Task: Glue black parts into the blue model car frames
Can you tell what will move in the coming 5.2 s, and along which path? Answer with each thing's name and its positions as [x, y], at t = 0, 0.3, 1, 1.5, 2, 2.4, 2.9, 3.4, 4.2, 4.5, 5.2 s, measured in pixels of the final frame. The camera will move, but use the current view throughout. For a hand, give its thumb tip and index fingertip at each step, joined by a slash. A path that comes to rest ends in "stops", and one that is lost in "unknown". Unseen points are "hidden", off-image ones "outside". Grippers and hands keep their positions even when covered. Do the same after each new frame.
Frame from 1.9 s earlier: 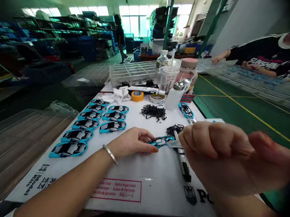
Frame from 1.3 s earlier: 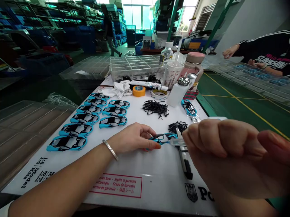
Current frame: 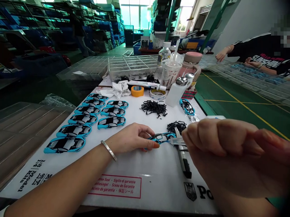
blue model car frame: [162, 138] [162, 138] [162, 138] [162, 138] [161, 134] [151, 122] [155, 132] [170, 140] stops
clear glue syringe with blue tip: [181, 141] [181, 142] [181, 141] [181, 141] [201, 136] [287, 120] [269, 105] [222, 138] [217, 144] [215, 144] [219, 144]
left hand: [161, 147]/[157, 140] [161, 147]/[157, 139] [161, 146]/[157, 139] [161, 146]/[157, 139] [158, 141]/[155, 138] [147, 129]/[147, 124] [143, 132]/[153, 124] [154, 136]/[159, 140] [156, 138]/[160, 142] stops

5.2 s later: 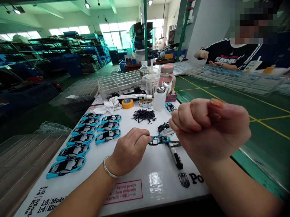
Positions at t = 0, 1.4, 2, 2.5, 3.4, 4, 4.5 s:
blue model car frame: [158, 140] [157, 139] [134, 119] [130, 114] [137, 124] [142, 131] [144, 130]
clear glue syringe with blue tip: [171, 131] [168, 131] [226, 103] [216, 105] stops
small black plastic part: hidden hidden hidden hidden [148, 117] [138, 123] [141, 124]
left hand: [147, 140]/[150, 142] [145, 139]/[148, 141] [136, 130]/[130, 117] [127, 122]/[125, 115] [136, 130]/[133, 117] [134, 133]/[142, 126] [136, 135]/[143, 129]
right hand: [213, 100]/[214, 125] [207, 107]/[211, 132] [239, 72]/[251, 92] unknown

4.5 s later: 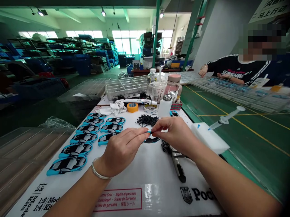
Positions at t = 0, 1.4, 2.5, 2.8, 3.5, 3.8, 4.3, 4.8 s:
blue model car frame: [149, 137] [149, 138] [111, 106] [121, 112] [119, 112] [126, 115] [147, 135] [149, 134]
small black plastic part: [150, 132] hidden [121, 133] [118, 135] [121, 133] [130, 124] [146, 130] [155, 131]
left hand: [141, 141]/[150, 136] [143, 142]/[143, 130] [112, 116]/[105, 107] [121, 123]/[114, 109] [119, 120]/[111, 108] [124, 125]/[118, 110] [138, 137]/[144, 134] [139, 139]/[146, 136]
right hand: [154, 133]/[152, 133] [155, 139]/[145, 132] [131, 131]/[133, 131] [145, 127]/[141, 125] [132, 130]/[129, 132] [144, 123]/[142, 125] [152, 128]/[150, 127] [152, 131]/[150, 131]

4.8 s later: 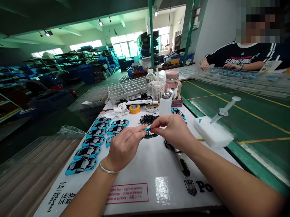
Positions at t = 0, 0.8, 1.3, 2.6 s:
left hand: [141, 137]/[146, 134] [140, 138]/[145, 136] [140, 139]/[147, 138] [140, 137]/[141, 128]
right hand: [153, 129]/[150, 129] [150, 132]/[151, 130] [150, 133]/[153, 132] [156, 119]/[153, 113]

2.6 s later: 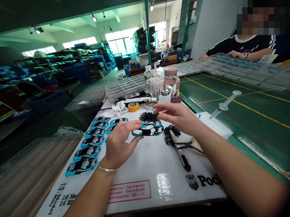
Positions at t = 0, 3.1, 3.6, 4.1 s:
thin black plastic strip: hidden [164, 128] [164, 128] [158, 122]
right hand: [156, 116]/[153, 110] [166, 129]/[164, 128] [165, 128]/[165, 128] [160, 122]/[159, 121]

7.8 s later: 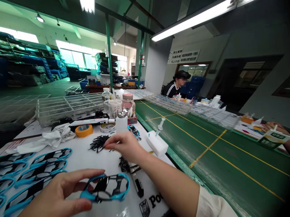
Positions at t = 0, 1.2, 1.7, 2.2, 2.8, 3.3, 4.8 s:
blue model car frame: [106, 187] [87, 164] [88, 163] [91, 157] [90, 158] [90, 156] [88, 153]
thin black plastic strip: [101, 149] [93, 160] [94, 161] hidden hidden hidden hidden
left hand: [94, 191]/[102, 166] [91, 166]/[87, 153] [91, 165]/[88, 153] [88, 165]/[84, 151] [87, 167]/[83, 155] [85, 163]/[83, 155] [82, 162]/[87, 149]
right hand: [105, 147]/[104, 147] [99, 160]/[97, 165] [100, 161]/[96, 166] [96, 158]/[96, 143] [90, 161]/[94, 149] [94, 158]/[97, 141] [101, 149]/[102, 138]

